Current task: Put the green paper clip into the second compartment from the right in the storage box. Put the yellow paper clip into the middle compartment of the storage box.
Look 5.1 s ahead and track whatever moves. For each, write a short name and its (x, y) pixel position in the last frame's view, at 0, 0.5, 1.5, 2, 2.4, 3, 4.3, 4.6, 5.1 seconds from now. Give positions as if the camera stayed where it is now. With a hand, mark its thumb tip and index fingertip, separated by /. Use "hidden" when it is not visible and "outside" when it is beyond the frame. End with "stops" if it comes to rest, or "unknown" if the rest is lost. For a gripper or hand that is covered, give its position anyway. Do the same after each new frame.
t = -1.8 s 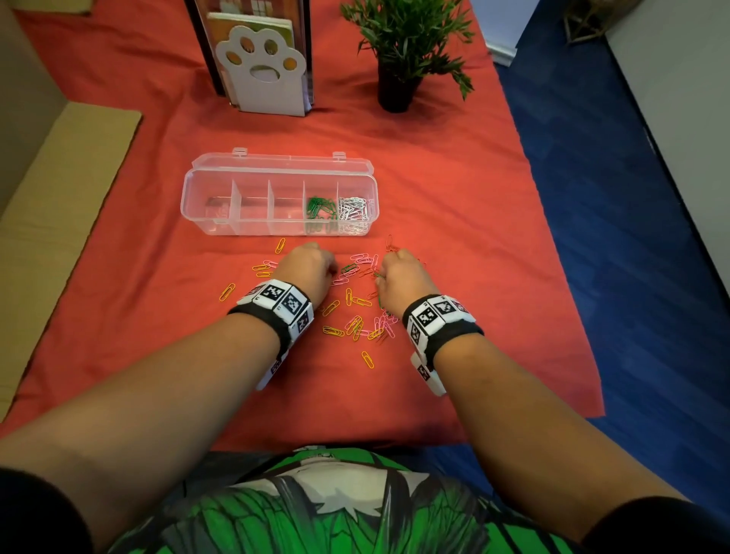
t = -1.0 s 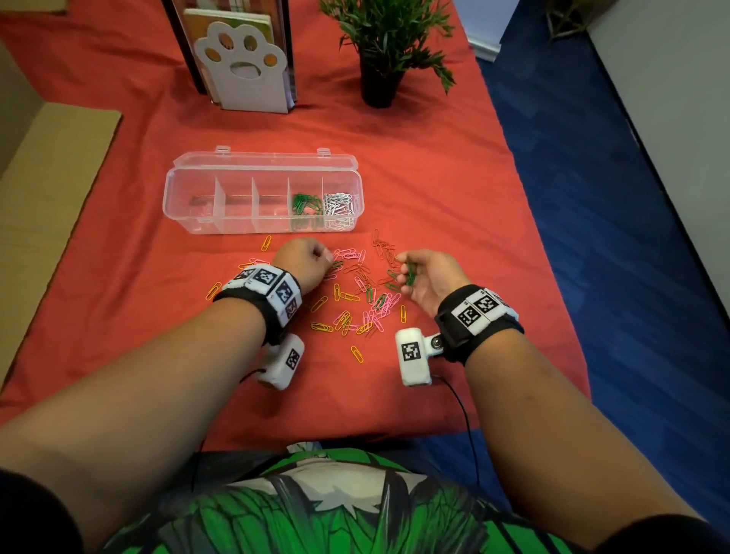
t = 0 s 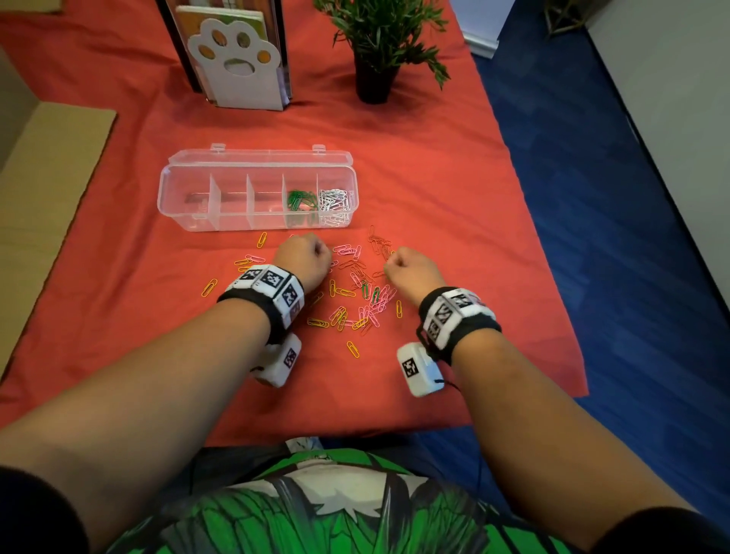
bunch of green paper clips: hidden hidden hidden hidden (412, 256) (347, 256) hidden hidden hidden
bunch of green paper clips: hidden (325, 275) hidden hidden hidden (259, 262) hidden hidden hidden
left hand: (323, 248)/(324, 258) (343, 249)/(344, 261) (357, 298)/(358, 290) (358, 296)/(357, 292) (330, 264)/(333, 273) (249, 243)/(279, 244) (271, 292)/(271, 285) (281, 291)/(281, 289) (269, 278)/(276, 282)
right hand: (392, 267)/(385, 272) (405, 252)/(404, 253) (386, 282)/(385, 282) (387, 272)/(389, 272) (406, 245)/(404, 239) (354, 239)/(330, 239) (321, 300)/(321, 302) (316, 314)/(309, 306) (348, 274)/(343, 268)

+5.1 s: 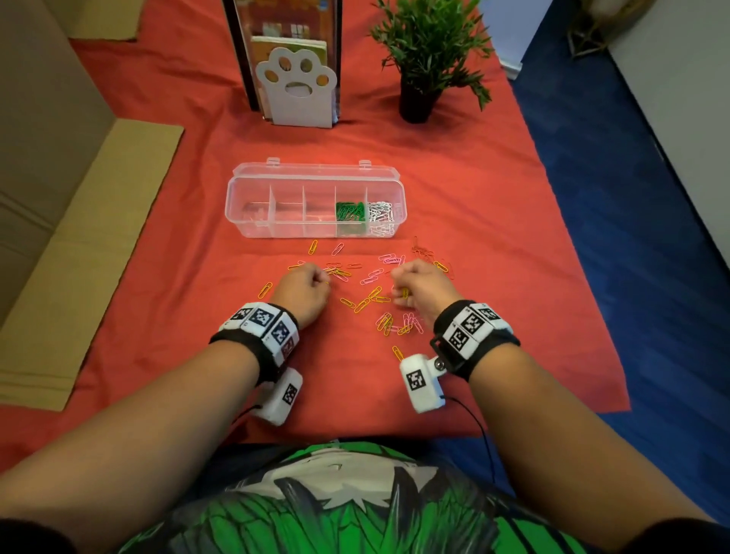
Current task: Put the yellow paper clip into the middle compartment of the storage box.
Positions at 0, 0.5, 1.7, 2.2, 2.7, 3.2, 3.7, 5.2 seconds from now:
bunch of yellow paper clips: hidden hidden hidden (343, 300) hidden hidden hidden (297, 304)
bunch of yellow paper clips: (405, 294) hidden hidden (422, 315) hidden hidden hidden (414, 330)
left hand: (323, 283)/(329, 287) (346, 282)/(350, 287) (363, 304)/(354, 299) (341, 292)/(353, 294) (313, 285)/(309, 292) (319, 302)/(319, 298) (316, 302)/(312, 300) (292, 289)/(302, 294)
right hand: (396, 282)/(394, 275) (384, 298)/(377, 285) (397, 301)/(397, 303) (402, 297)/(403, 297) (388, 309)/(388, 305) (363, 330)/(372, 311) (372, 331)/(367, 319) (397, 320)/(393, 317)

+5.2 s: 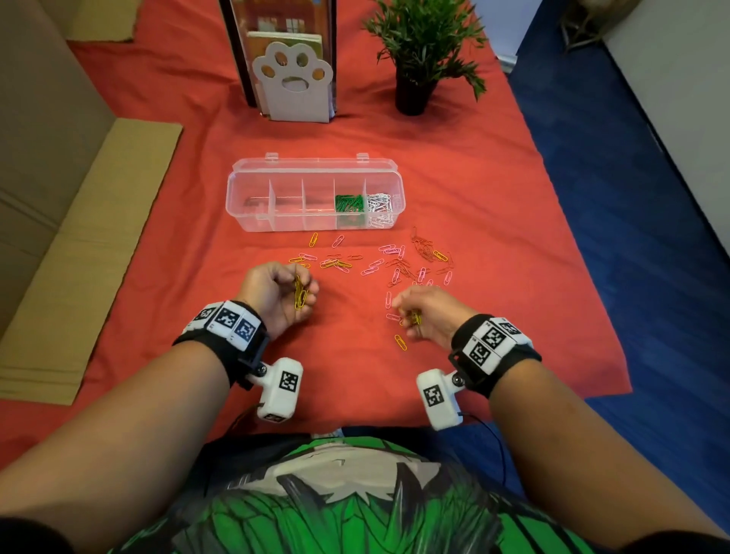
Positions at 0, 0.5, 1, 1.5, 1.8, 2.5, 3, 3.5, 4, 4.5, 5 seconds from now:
bunch of yellow paper clips: (299, 294) (283, 290) (266, 285) hidden hidden hidden (300, 218) (323, 203) hidden hidden hidden
bunch of yellow paper clips: (415, 318) (405, 311) (393, 303) (382, 301) (374, 292) (358, 271) (370, 230) hidden hidden hidden hidden
left hand: (294, 279)/(304, 283) (284, 305)/(277, 296) (267, 273)/(275, 276) (274, 279)/(264, 284) (278, 277)/(266, 287) (278, 272)/(273, 281) (301, 207)/(302, 204) (299, 189)/(307, 186) (290, 260)/(295, 253) (294, 275)/(296, 254) (296, 261)/(299, 251)
right hand: (399, 308)/(394, 304) (402, 327)/(411, 324) (384, 292)/(389, 294) (377, 289)/(358, 284) (376, 264)/(360, 251) (345, 259)/(334, 256) (369, 224)/(354, 214) (366, 187)/(345, 189) (349, 229)/(331, 236) (378, 304)/(358, 294) (361, 285)/(352, 289)

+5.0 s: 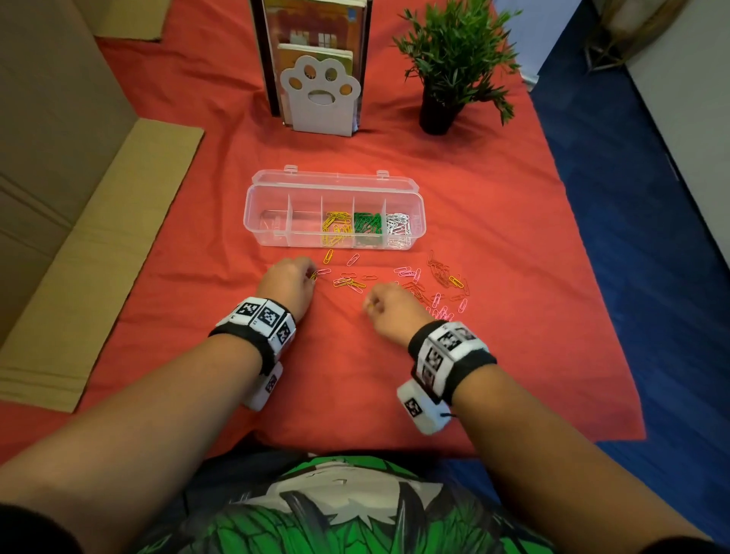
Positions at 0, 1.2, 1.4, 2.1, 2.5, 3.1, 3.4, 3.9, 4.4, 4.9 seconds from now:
bunch of yellow paper clips: hidden hidden (318, 269) hidden hidden (353, 313) (363, 313) (380, 313) (399, 313) hidden
bunch of yellow paper clips: hidden (382, 280) (376, 268) hidden hidden (454, 294) hidden hidden hidden (482, 333)
left hand: (310, 279)/(313, 268) (316, 275)/(309, 281) (318, 268)/(323, 272) (332, 259)/(327, 259) (327, 261)/(322, 270) (359, 288)/(359, 293) (418, 319)/(404, 327) (417, 345)/(410, 345) (400, 303)/(417, 307) (402, 312)/(416, 308)
right hand: (374, 308)/(365, 312) (385, 264)/(384, 273) (385, 265)/(381, 263) (398, 284)/(385, 282) (369, 309)/(361, 291) (441, 280)/(436, 274) (464, 284)/(458, 285) (465, 279)/(465, 276) (457, 280)/(457, 277) (463, 309)/(468, 317)

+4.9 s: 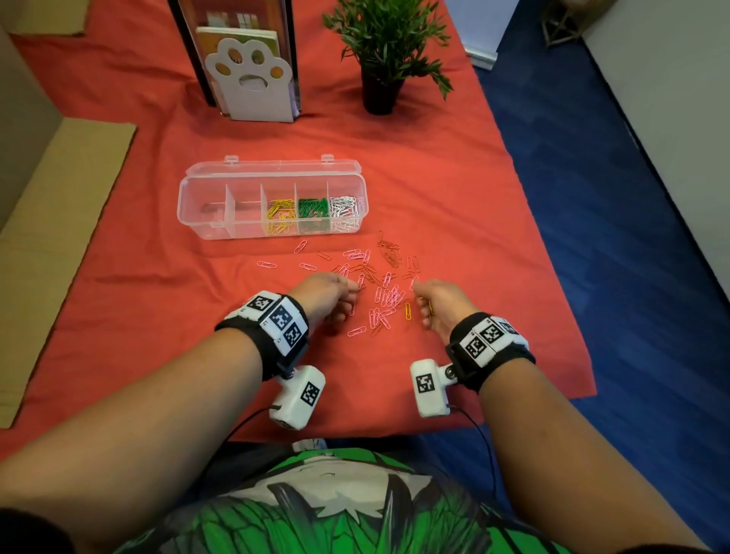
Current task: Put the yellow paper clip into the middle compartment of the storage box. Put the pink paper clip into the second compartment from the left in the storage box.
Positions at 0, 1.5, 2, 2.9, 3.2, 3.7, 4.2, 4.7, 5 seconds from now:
left hand: (348, 293)/(360, 288) (240, 260)/(254, 253) (266, 263)/(277, 258) (308, 256)/(313, 260) (302, 270)/(301, 265) (289, 257)/(298, 247) (296, 227)/(298, 245) (294, 246)/(290, 252) (291, 245)/(291, 244)
right hand: (411, 285)/(415, 292) (285, 188)/(273, 178) (354, 314)/(341, 302) (359, 274)/(368, 263) (370, 276)/(366, 260) (366, 250)/(359, 250) (357, 254)/(355, 248) (360, 256)/(355, 251) (370, 239)/(363, 240)

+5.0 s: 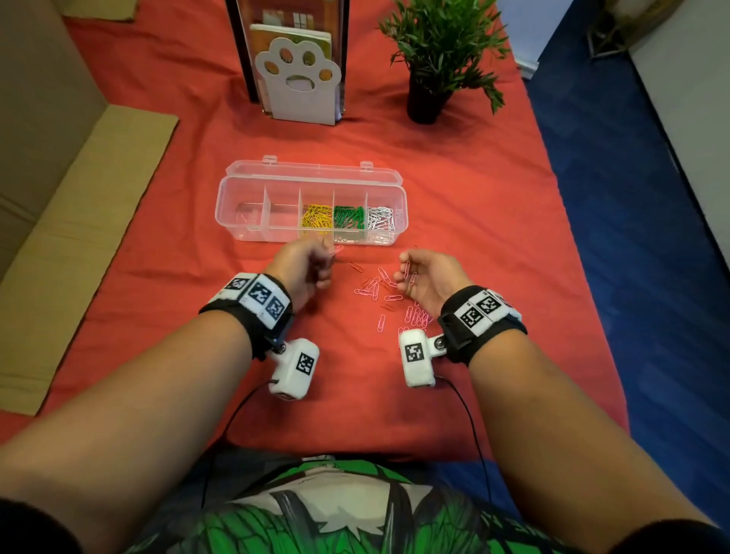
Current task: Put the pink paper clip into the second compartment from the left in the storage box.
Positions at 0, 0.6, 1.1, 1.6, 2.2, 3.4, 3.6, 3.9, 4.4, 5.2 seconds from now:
bunch of pink paper clips: (336, 250) hidden hidden hidden hidden (348, 286) (348, 283) hidden hidden (357, 296)
left hand: (329, 258)/(329, 256) (344, 277)/(350, 284) (357, 300)/(364, 293) (354, 304)/(345, 298) (366, 277)/(370, 284) (352, 284)/(353, 277) (343, 283)/(356, 276) (362, 275)/(364, 287) (366, 321)/(368, 310) (355, 279)/(371, 282)
right hand: (407, 256)/(401, 257) (385, 282)/(387, 265) (406, 297)/(403, 301) (410, 287)/(400, 275) (413, 262)/(413, 262) (404, 292)/(404, 279) (404, 301)/(398, 304) (414, 304)/(405, 308) (415, 318)/(408, 307) (398, 298)/(402, 288)

